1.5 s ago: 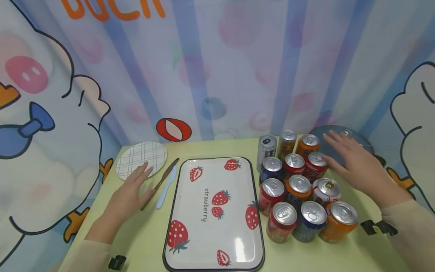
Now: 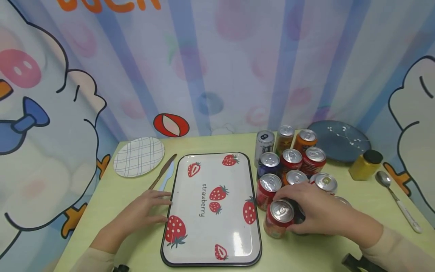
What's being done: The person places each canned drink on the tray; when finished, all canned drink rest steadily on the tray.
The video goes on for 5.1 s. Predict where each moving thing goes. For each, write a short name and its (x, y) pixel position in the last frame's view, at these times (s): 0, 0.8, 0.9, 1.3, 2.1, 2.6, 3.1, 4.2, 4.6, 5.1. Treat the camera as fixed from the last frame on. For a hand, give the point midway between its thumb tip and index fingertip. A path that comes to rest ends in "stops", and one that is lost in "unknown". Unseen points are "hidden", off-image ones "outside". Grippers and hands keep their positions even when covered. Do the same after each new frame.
red cola can: (279, 218) (249, 203) (242, 199) (215, 181) (191, 162) stops
blue Pepsi can: (300, 221) (300, 221) (300, 221) (300, 221) (300, 221) (300, 221) (300, 221) (300, 221) (305, 214) (298, 215)
right hand: (275, 210) (248, 193) (240, 190) (213, 174) (190, 154) (190, 153) (203, 167) (292, 199) (299, 208) (292, 208)

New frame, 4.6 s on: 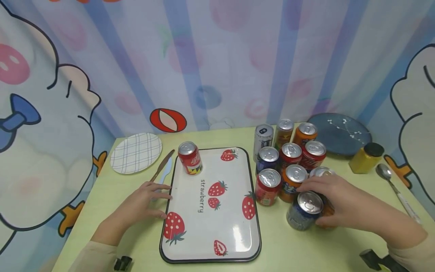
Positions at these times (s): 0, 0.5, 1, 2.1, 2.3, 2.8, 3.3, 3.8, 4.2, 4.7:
blue Pepsi can: (304, 211) (297, 212) (247, 201) (187, 179) stops
right hand: (298, 204) (292, 204) (246, 192) (185, 170) (185, 169) (211, 172) (253, 181) (294, 189) (316, 196) (326, 205)

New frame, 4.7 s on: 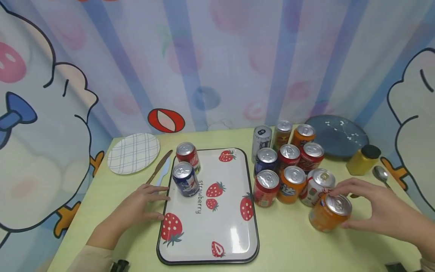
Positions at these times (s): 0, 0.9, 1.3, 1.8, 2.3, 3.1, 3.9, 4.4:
orange soda can: (330, 212) (300, 220) (242, 212) (197, 202) (180, 200) stops
right hand: (324, 206) (296, 210) (242, 204) (196, 196) (179, 193) (197, 192) (259, 181) (261, 180)

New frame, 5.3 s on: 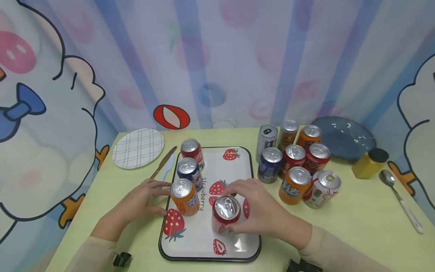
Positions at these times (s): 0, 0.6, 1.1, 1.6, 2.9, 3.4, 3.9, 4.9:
red cola can: (226, 214) (186, 230) (179, 229) stops
orange Fanta can: (295, 185) (295, 185) (295, 185) (295, 185) (295, 186) (271, 179) (227, 165) (213, 155)
right hand: (223, 206) (184, 222) (177, 221) (214, 206) (289, 179) (267, 172) (225, 157) (212, 147)

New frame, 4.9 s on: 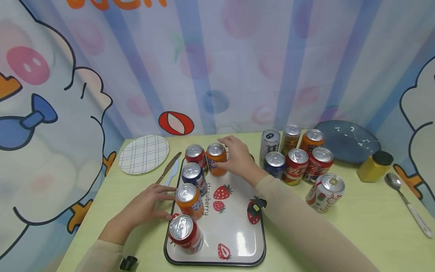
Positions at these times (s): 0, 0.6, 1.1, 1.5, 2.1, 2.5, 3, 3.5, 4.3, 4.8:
white Coca-Cola can: (326, 193) (326, 193) (326, 193) (324, 192) (293, 191) (253, 188) (221, 179) (218, 178) stops
right hand: (216, 151) (251, 171) (300, 175) (319, 182) (291, 184) (252, 181) (221, 172) (217, 170) (282, 162) (313, 157)

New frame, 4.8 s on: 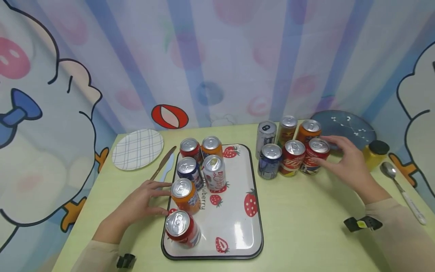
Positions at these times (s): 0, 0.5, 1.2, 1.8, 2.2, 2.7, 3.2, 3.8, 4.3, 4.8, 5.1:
red Coca-Cola can: (315, 156) (315, 160) (278, 180) (221, 198) (212, 199) stops
red and yellow Coca-Cola can: (292, 158) (292, 158) (292, 158) (292, 158) (292, 158) (292, 158) (292, 158) (292, 160) (294, 168) (277, 193) (250, 213)
right hand: (309, 149) (310, 152) (273, 173) (218, 189) (208, 191) (231, 180) (281, 150) (286, 149) (289, 158) (271, 182) (246, 199)

